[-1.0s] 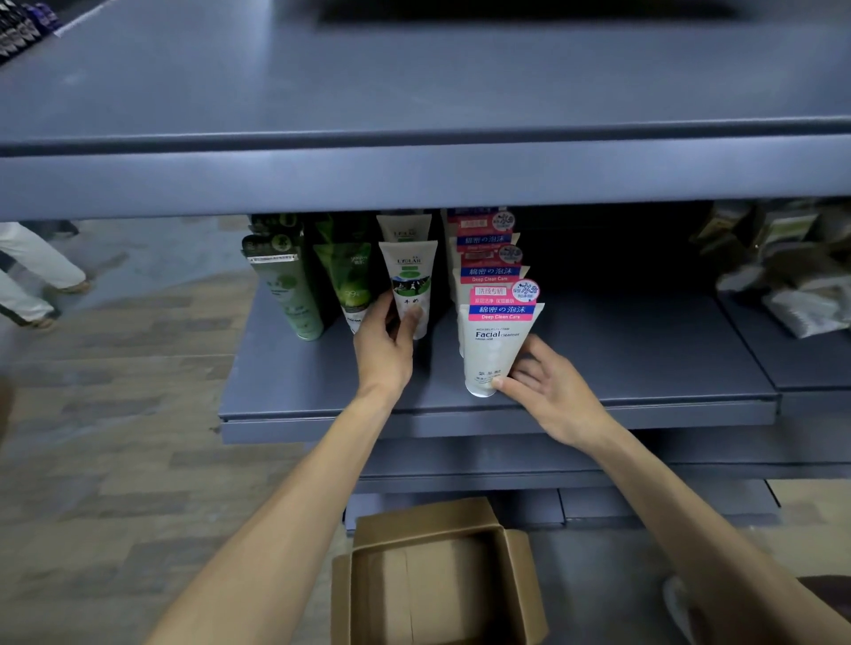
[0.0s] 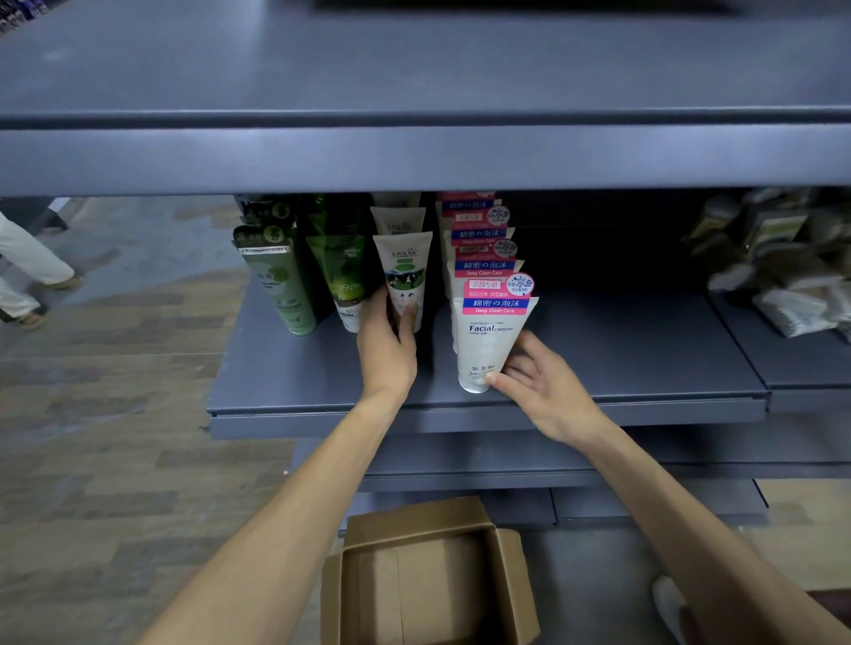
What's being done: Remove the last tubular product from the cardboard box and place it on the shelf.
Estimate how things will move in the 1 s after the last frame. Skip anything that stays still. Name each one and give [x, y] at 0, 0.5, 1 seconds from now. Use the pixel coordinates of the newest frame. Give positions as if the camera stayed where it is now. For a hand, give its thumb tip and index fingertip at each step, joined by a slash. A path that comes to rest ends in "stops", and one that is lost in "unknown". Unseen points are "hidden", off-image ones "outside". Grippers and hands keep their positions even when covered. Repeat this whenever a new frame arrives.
left hand: [408, 303]/[399, 283] [413, 333]/[389, 301] [399, 363]/[386, 326]

